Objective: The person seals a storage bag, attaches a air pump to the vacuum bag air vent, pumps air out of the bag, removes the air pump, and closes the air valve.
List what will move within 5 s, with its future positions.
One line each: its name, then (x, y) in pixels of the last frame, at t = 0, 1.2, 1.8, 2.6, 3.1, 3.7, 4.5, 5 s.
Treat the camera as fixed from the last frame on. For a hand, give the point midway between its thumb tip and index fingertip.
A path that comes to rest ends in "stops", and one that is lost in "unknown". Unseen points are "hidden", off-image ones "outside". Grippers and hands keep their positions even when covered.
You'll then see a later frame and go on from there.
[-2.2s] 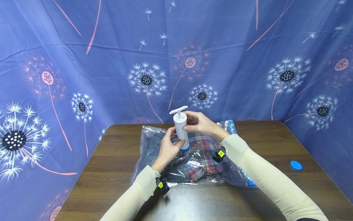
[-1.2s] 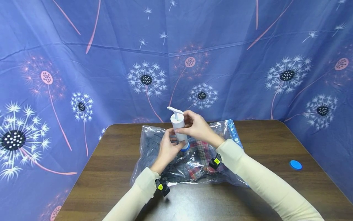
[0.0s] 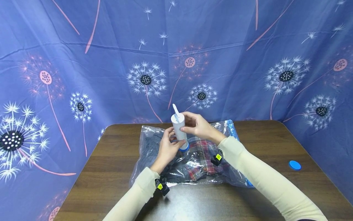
left hand: (183, 134) (185, 137) (187, 137) (184, 141) (176, 150) (177, 153) stops
right hand: (181, 123) (180, 122) (183, 122) (186, 122) (185, 121) (183, 123) (185, 121) (188, 120)

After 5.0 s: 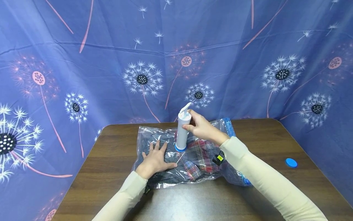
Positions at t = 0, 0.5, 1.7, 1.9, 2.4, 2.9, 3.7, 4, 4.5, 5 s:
right hand: (185, 119) (183, 119) (178, 124) (177, 124) (181, 121) (179, 123) (180, 122) (181, 114) (183, 110) (181, 111)

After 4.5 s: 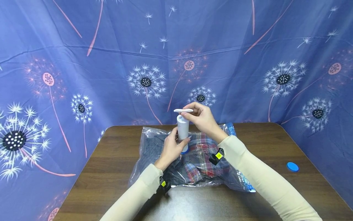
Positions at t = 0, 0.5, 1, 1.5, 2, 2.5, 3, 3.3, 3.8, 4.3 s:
right hand: (186, 112) (184, 113) (185, 109) (185, 85) (187, 78) (185, 107) (185, 114) (184, 114) (184, 98) (186, 81)

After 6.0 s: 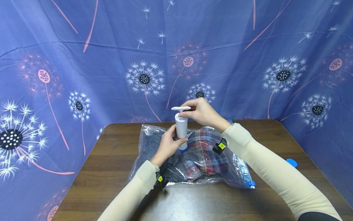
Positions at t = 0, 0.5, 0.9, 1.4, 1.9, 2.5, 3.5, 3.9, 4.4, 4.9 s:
right hand: (181, 114) (181, 92) (181, 88) (181, 108) (181, 111) (180, 113) (184, 82) (181, 105) (181, 113) (183, 113)

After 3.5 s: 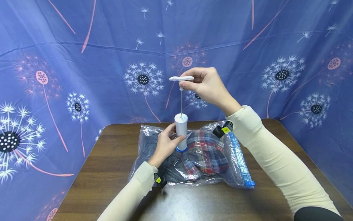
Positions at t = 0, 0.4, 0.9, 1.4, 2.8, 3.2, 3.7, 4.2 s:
right hand: (183, 82) (180, 106) (181, 114) (183, 114) (182, 91) (179, 107) (180, 115) (177, 114)

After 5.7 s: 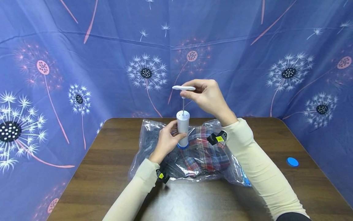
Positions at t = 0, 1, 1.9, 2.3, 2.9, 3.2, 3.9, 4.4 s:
right hand: (183, 91) (181, 111) (182, 108) (185, 89) (182, 100) (181, 106) (181, 112) (184, 111)

